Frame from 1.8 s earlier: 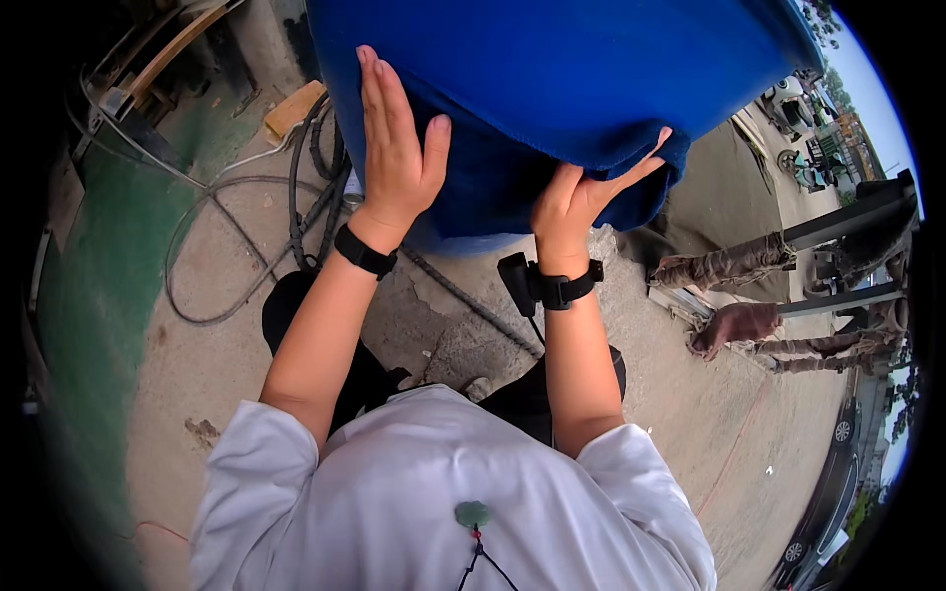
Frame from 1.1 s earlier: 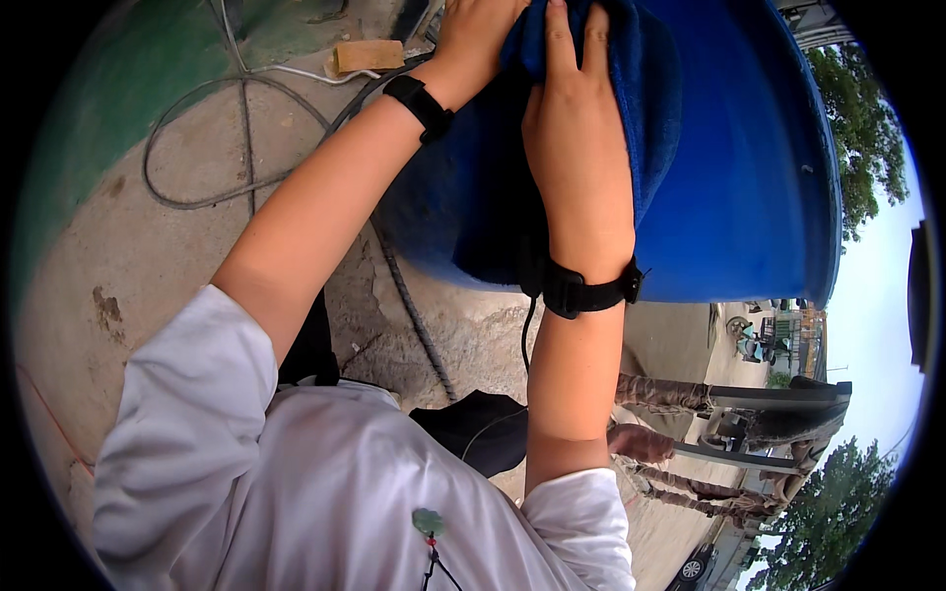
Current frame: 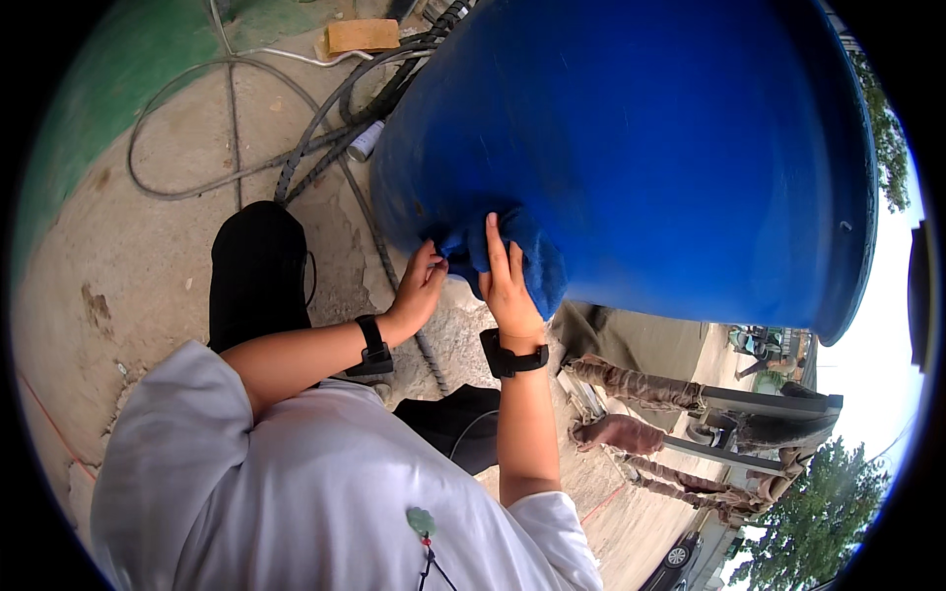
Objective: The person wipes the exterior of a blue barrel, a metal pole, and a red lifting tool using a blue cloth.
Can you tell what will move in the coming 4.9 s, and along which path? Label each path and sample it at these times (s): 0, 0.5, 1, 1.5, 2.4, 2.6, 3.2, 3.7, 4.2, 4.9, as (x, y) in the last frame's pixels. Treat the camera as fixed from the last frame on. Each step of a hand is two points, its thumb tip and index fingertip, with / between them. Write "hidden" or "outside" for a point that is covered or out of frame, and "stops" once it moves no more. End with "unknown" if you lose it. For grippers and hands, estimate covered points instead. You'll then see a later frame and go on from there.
blue cloth: (517, 254) (607, 100) (425, 198) (469, 118) (438, 214) (508, 249) (556, 269) (484, 265) (501, 265) (596, 279)
left hand: (441, 264)/(434, 241) (538, 7)/outside (415, 182)/(408, 163) (491, 39)/(493, 12) (422, 173)/(425, 154) (493, 210)/(477, 159) (567, 295)/(598, 327) (472, 275)/(490, 280) (463, 245)/(485, 244) (588, 300)/(616, 316)
right hand: (488, 264)/(483, 223) (540, 101)/(623, 33) (394, 199)/(396, 156) (438, 179)/(466, 139) (448, 264)/(465, 236) (536, 280)/(591, 284) (614, 279)/(649, 281) (519, 274)/(537, 277) (553, 287)/(568, 285) (675, 277)/(657, 253)

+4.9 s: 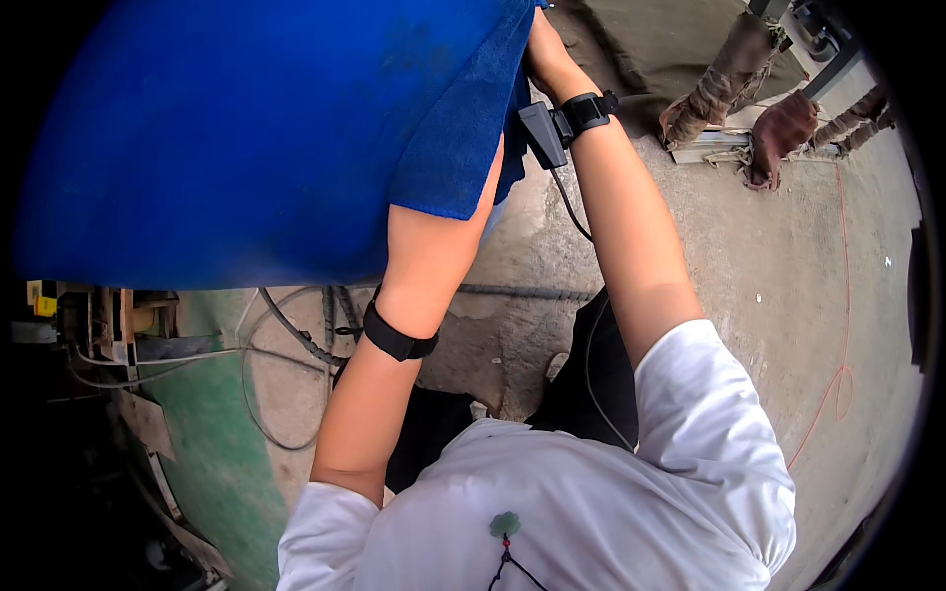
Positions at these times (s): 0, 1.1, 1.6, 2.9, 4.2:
blue cloth: (466, 126) (364, 250) (275, 211) (353, 275) (386, 281)
left hand: (458, 168)/(502, 126) (268, 270)/(205, 271) (270, 255)/(229, 281) (310, 254)/(304, 251) (371, 254)/(346, 262)
right hand: outside/(493, 8) (348, 249)/(375, 171) (223, 295)/(180, 276) (405, 290)/(361, 290) (440, 347)/(413, 328)

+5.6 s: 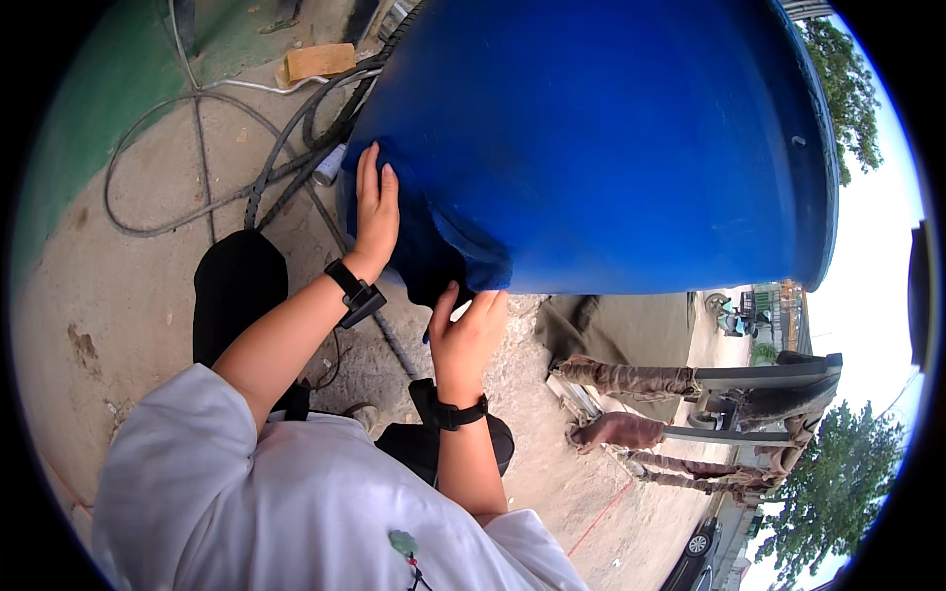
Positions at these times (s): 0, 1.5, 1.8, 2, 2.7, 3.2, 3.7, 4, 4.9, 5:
blue cloth: (432, 244) (623, 254) (584, 287) (536, 261) (380, 257) (430, 272) (566, 287) (526, 268) (505, 235) (472, 178)
left hand: (390, 168)/(374, 143) (625, 241)/(684, 143) (622, 293)/(711, 298) (493, 265)/(521, 252) (372, 262)/(393, 263) (394, 260)/(419, 261) (503, 292)/(528, 282) (497, 292)/(517, 280) (389, 183)/(398, 147) (375, 174)/(378, 137)
right hand: (457, 289)/(485, 271) (677, 265)/(729, 281) (733, 259)/(755, 248) (655, 265)/(648, 247) (416, 283)/(403, 270) (499, 287)/(492, 262) (646, 258)/(669, 249) (596, 254)/(577, 233) (584, 260)/(638, 271) (560, 223)/(613, 210)

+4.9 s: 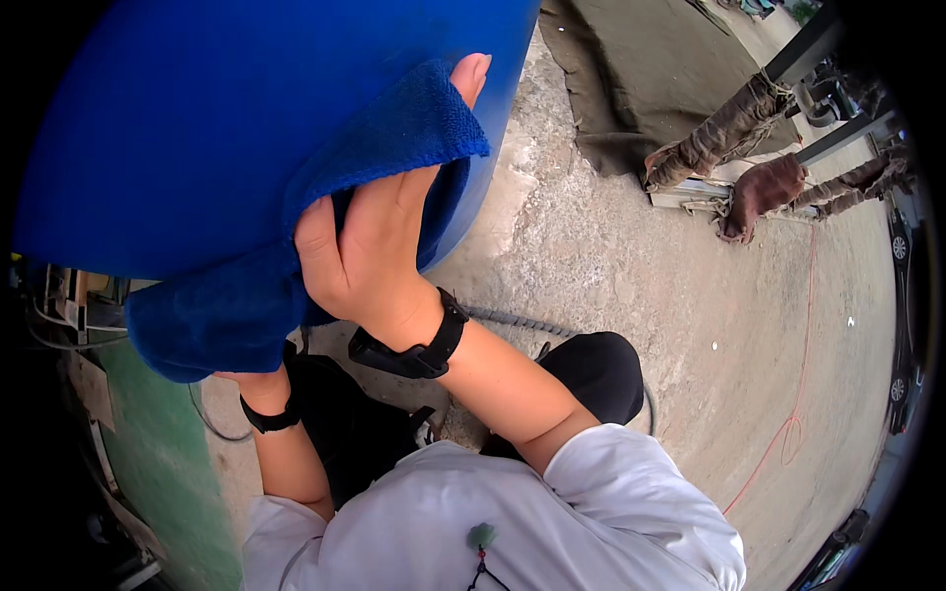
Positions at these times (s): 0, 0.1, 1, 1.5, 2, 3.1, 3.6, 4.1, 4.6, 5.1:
blue cloth: (303, 236) (238, 243) (255, 267) (127, 165) (211, 225) (102, 226) (51, 214) hidden hidden hidden
left hand: (244, 295)/(216, 275) (249, 286)/(221, 270) (286, 234)/(256, 207) (188, 159)/(157, 111) (244, 244)/(194, 177) (77, 226)/(59, 187) unknown
right hand: (325, 184)/(411, 78) (214, 249)/(219, 153) (284, 205)/(462, 109) (130, 233)/(99, 96) (319, 85)/(299, 46) (162, 173)/outside unknown

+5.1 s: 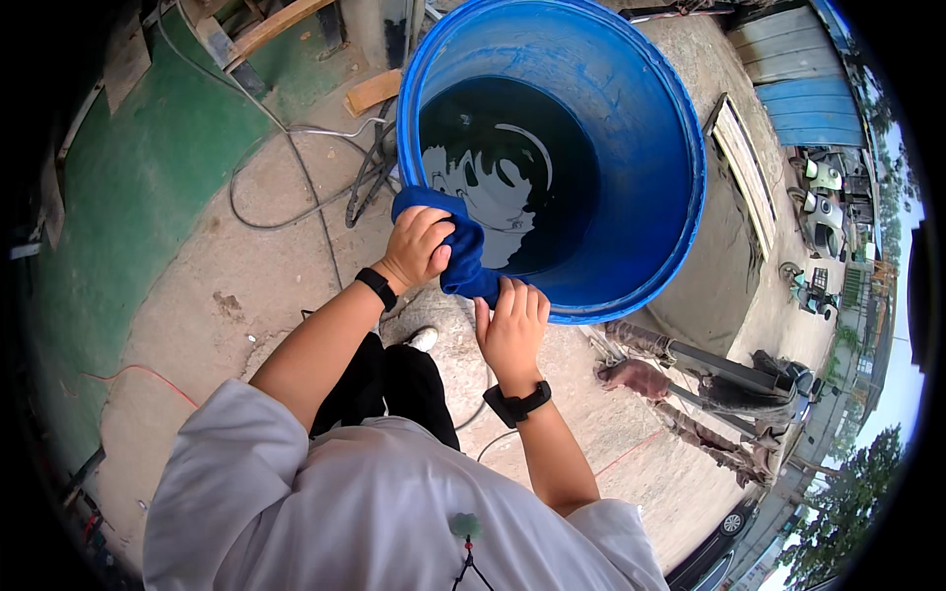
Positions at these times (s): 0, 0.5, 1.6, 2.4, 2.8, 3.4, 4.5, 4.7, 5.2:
blue cloth: (461, 251) (440, 233) (452, 107) (450, 95) (434, 133) (426, 119) (539, 298) (522, 284) (584, 353)
left hand: (451, 247)/(452, 225) (448, 206)/(437, 186) (468, 95)/(479, 97) (484, 76)/(497, 72) (441, 133)/(454, 134) (439, 140)/(459, 133) (518, 306)/(523, 279) (504, 296)/(521, 272) (521, 366)/(550, 354)
right hand: (481, 299)/(507, 278) (489, 317)/(480, 284) (416, 166)/(423, 139) (399, 178)/(415, 157) (402, 177)/(410, 160) (386, 195)/(407, 180) (557, 335)/(572, 326) (520, 305)/(519, 294) (621, 363)/(635, 356)

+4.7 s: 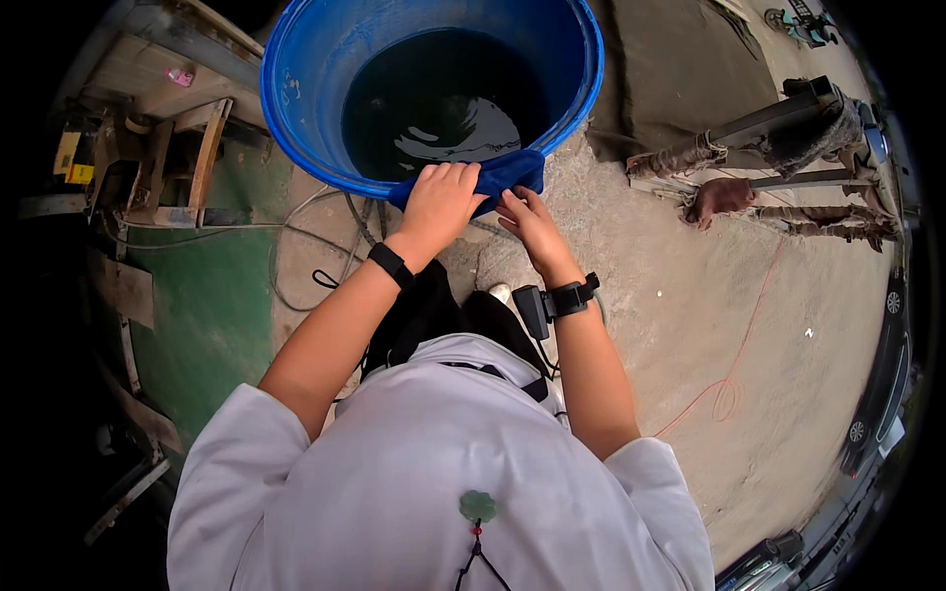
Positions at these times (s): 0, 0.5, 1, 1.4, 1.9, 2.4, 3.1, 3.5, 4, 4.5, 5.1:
blue cloth: (492, 177) (576, 187) (488, 202) (314, 189) (458, 198) (478, 187) (330, 212) (284, 75) (287, 130) (281, 136) (320, 170)
left hand: (480, 197)/(475, 168) (523, 241)/(537, 210) (448, 228)/(451, 215) (282, 205)/(272, 196) (439, 205)/(441, 190) (449, 203)/(442, 183) (317, 234)/(319, 229) (282, 76)/(275, 65) (286, 137)/(272, 120) (286, 145)/(277, 144) (306, 199)/(299, 208)
right hand: (506, 195)/(512, 189) (623, 169)/(636, 155) (512, 188)/(530, 180) (318, 163)/(314, 197) (504, 180)/(516, 184) (462, 198)/(462, 211) (294, 162)/(321, 179) (300, 32)/(286, 54) (300, 131)/(307, 154) (279, 101)/(288, 114) (335, 125)/(347, 123)

